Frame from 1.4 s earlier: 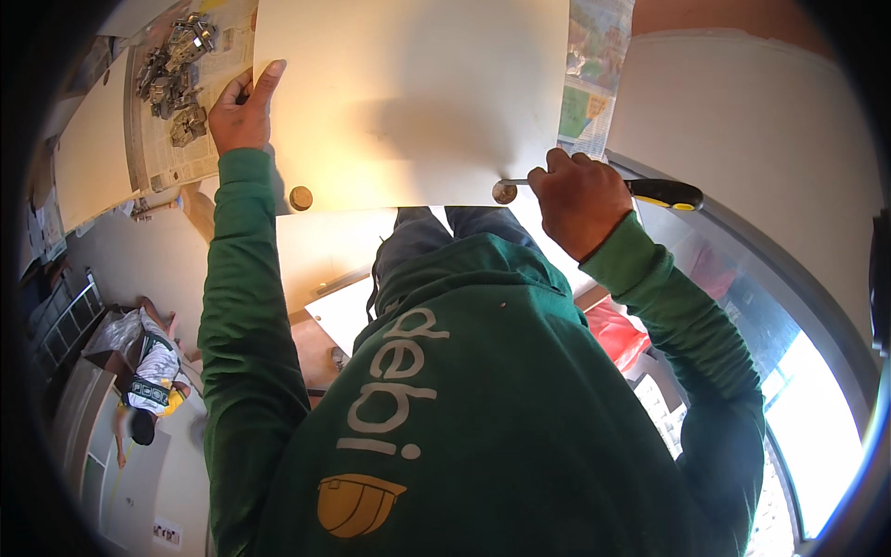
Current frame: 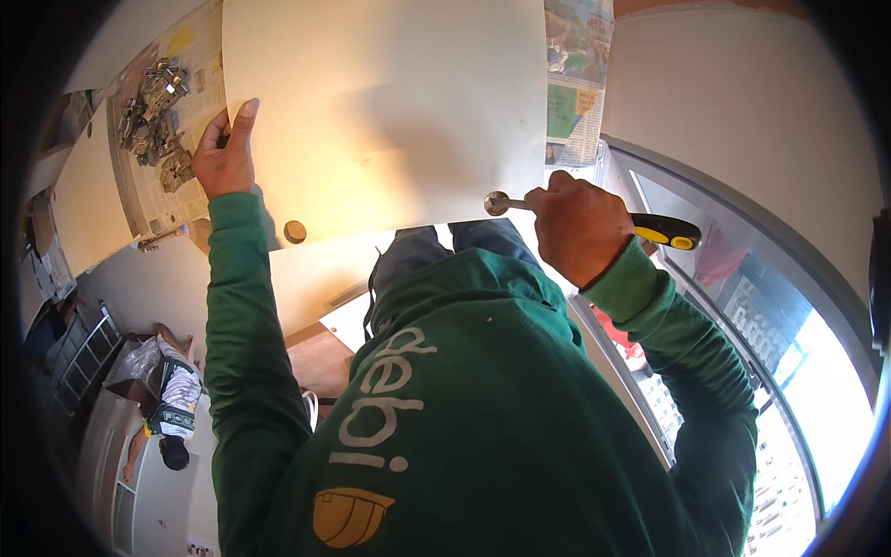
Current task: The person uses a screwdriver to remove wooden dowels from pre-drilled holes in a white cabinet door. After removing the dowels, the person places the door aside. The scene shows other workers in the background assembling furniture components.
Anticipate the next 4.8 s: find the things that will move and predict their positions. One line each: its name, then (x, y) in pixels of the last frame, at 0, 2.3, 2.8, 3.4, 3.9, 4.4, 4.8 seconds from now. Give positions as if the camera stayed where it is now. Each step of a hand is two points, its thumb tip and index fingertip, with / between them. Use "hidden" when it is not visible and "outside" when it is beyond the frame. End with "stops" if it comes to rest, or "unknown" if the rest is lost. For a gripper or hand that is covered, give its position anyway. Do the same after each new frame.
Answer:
metal file with black and yellow handle: (607, 219) (559, 219) (630, 151) (630, 161) (589, 237) (565, 260) (577, 250)
right hand: (547, 217)/(545, 213) (526, 227)/(507, 216) (585, 134)/(606, 131) (627, 162)/(622, 155) (534, 231)/(529, 217) (517, 231)/(521, 227) (524, 226)/(527, 217)

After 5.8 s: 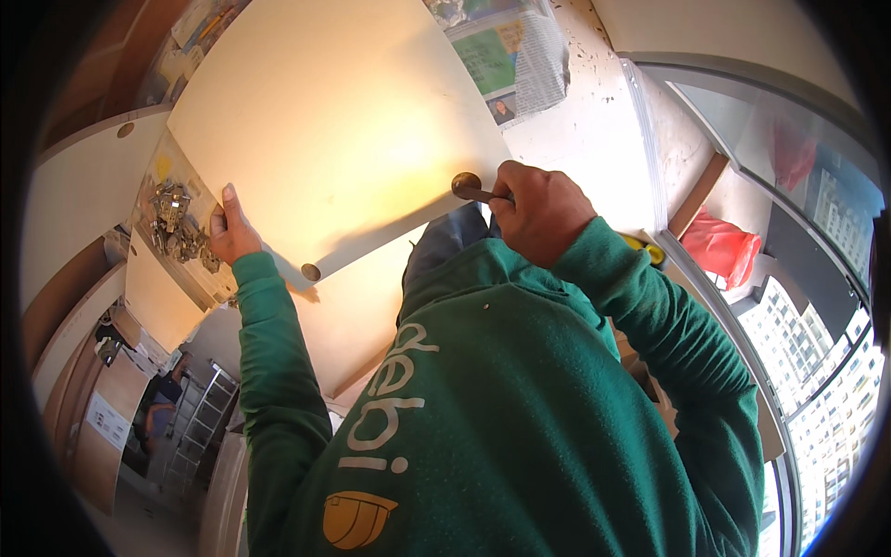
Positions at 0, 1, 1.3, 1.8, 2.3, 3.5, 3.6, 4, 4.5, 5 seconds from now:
metal file with black and yellow handle: (564, 223) (570, 198) (573, 180) (569, 178) (561, 217) (558, 145) (560, 136) (562, 129) (515, 202) (603, 180)
right hand: (502, 201)/(504, 196) (506, 198)/(493, 181) (503, 188)/(498, 171) (509, 205)/(502, 189) (494, 204)/(495, 194) (493, 186)/(488, 170) (487, 176)/(489, 163) (503, 169)/(492, 157) (472, 207)/(467, 197) (554, 165)/(549, 146)

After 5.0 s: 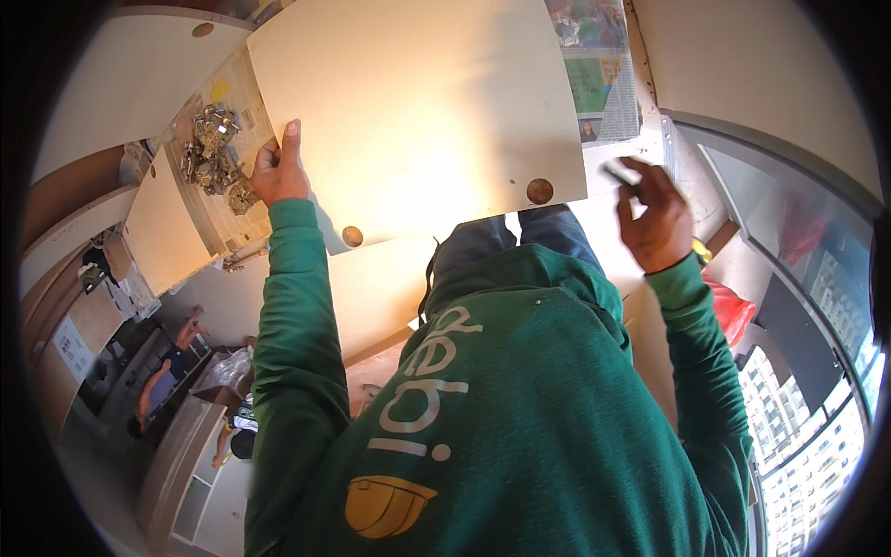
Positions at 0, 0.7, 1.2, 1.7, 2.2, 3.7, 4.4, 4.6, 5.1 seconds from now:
metal file with black and yellow handle: (657, 213) (578, 216) (709, 201) (614, 285) (573, 282) (579, 296) stops
right hand: (618, 190)/(617, 173) (535, 207)/(543, 198) (679, 171)/(689, 168) (607, 264)/(592, 234) (560, 240)/(551, 209) (559, 240)/(548, 220) (559, 239)/(548, 225) (560, 242)/(551, 229) (557, 240)/(549, 213)

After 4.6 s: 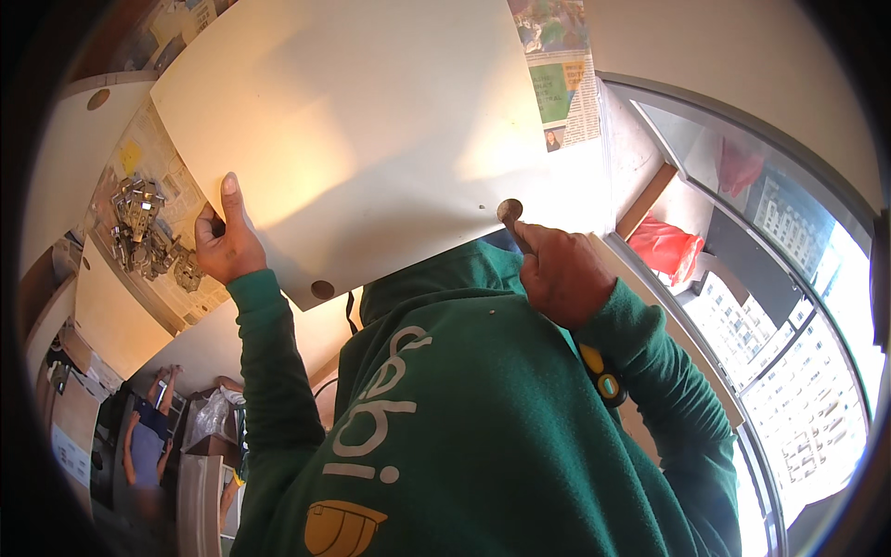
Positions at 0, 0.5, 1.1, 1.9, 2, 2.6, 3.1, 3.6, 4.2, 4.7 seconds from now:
metal file with black and yellow handle: (562, 304) (558, 304) (608, 272) (614, 250) (609, 250) (611, 252) (612, 249) (618, 242) (597, 217) (568, 213)
left hand: (228, 179)/(228, 191) (228, 180)/(227, 193) (242, 170)/(234, 186) (229, 172)/(229, 212) (229, 170)/(228, 207) (230, 169)/(229, 205) (228, 171)/(228, 200) (232, 168)/(228, 196) (230, 159)/(220, 183) (228, 155)/(212, 173)
right hand: (535, 258)/(521, 243) (531, 255)/(515, 224) (575, 240)/(543, 208) (558, 227)/(545, 215) (552, 223)/(538, 212) (562, 225)/(542, 207) (564, 228)/(536, 204) (572, 215)/(538, 192) (604, 222)/(563, 191) (560, 215)/(542, 187)

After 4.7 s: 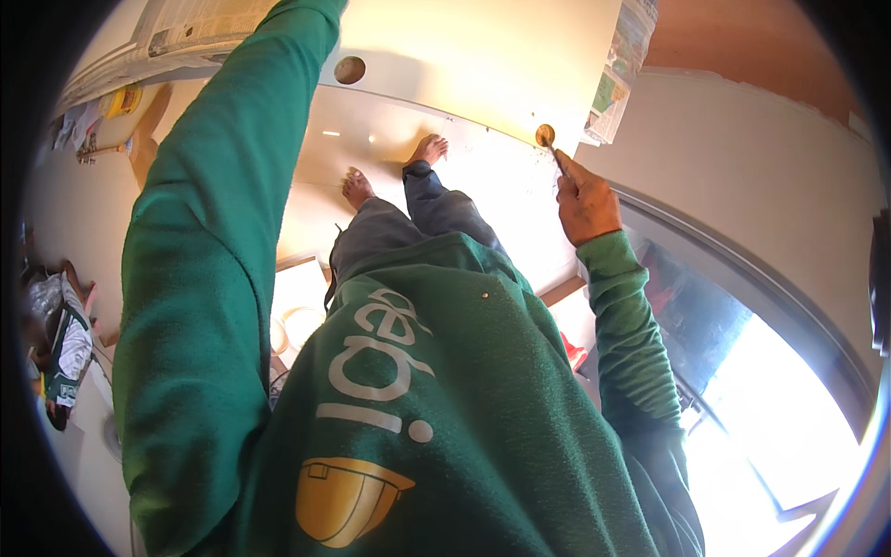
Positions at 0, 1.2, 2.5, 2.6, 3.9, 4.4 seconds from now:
metal file with black and yellow handle: (571, 184) (575, 195) (550, 164) (523, 163) (461, 113) (470, 106)
right hand: (565, 180)/(559, 154) (560, 166)/(556, 139) (539, 168)/(530, 139) (528, 167)/(517, 139) (417, 110)/(407, 78) (416, 98)/(403, 80)

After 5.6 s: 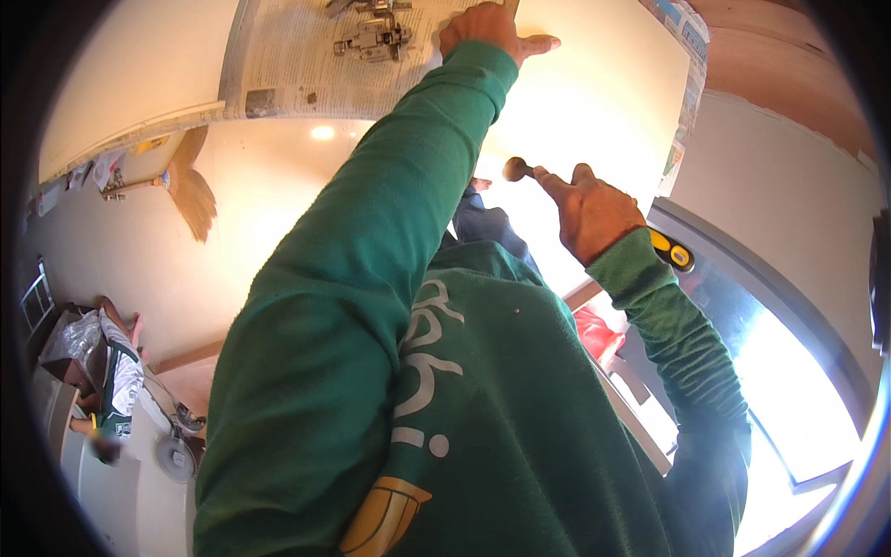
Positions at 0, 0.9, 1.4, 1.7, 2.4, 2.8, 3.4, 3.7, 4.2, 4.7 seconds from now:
metal file with black and yellow handle: (607, 219) (595, 235) (586, 227) (584, 270) (559, 258) (558, 251) (575, 248) (575, 244) (555, 257) (565, 246)
left hand: (551, 42)/(495, 27) (541, 36)/(468, 22) (527, 32)/(455, 30) (525, 33)/(455, 30) (546, 72)/(482, 30) (546, 73)/(488, 33) (550, 67)/(484, 34) (539, 61)/(490, 23) (461, 178)/(536, 107) (456, 172)/(535, 110)
right hand: (567, 204)/(548, 174) (591, 229)/(581, 197) (584, 226)/(581, 195) (578, 248)/(561, 220) (545, 249)/(535, 204) (533, 233)/(525, 198) (544, 215)/(533, 190) (546, 215)/(538, 184) (526, 228)/(520, 195) (532, 218)/(527, 181)

